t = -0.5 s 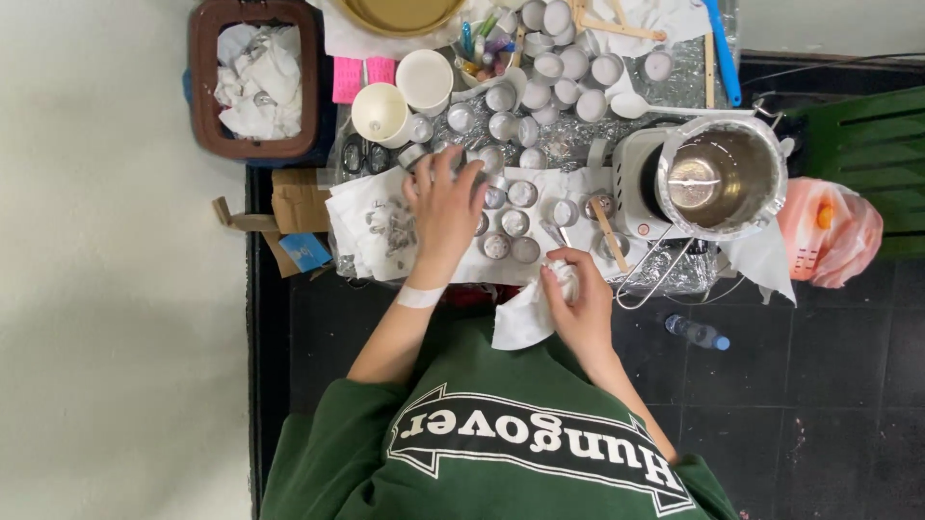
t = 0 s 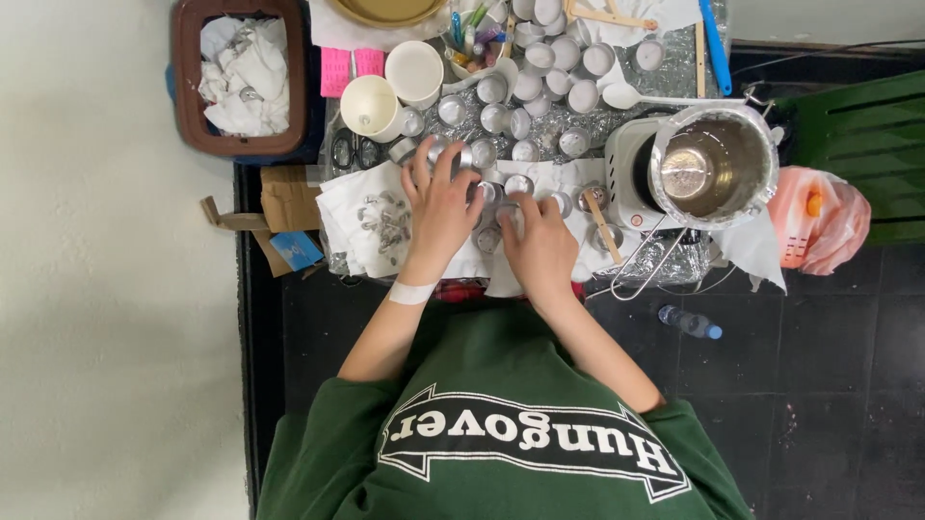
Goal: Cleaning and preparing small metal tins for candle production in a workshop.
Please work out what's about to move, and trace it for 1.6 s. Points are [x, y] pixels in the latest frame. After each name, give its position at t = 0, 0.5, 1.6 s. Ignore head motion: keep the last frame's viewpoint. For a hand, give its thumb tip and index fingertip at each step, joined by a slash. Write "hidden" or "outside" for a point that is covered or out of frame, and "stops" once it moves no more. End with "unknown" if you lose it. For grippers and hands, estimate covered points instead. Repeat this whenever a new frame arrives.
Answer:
left hand: [479, 192]/[473, 183] [467, 180]/[461, 179] [505, 212]/[505, 200]
right hand: [503, 218]/[511, 198] [517, 192]/[524, 185] [510, 233]/[513, 196]

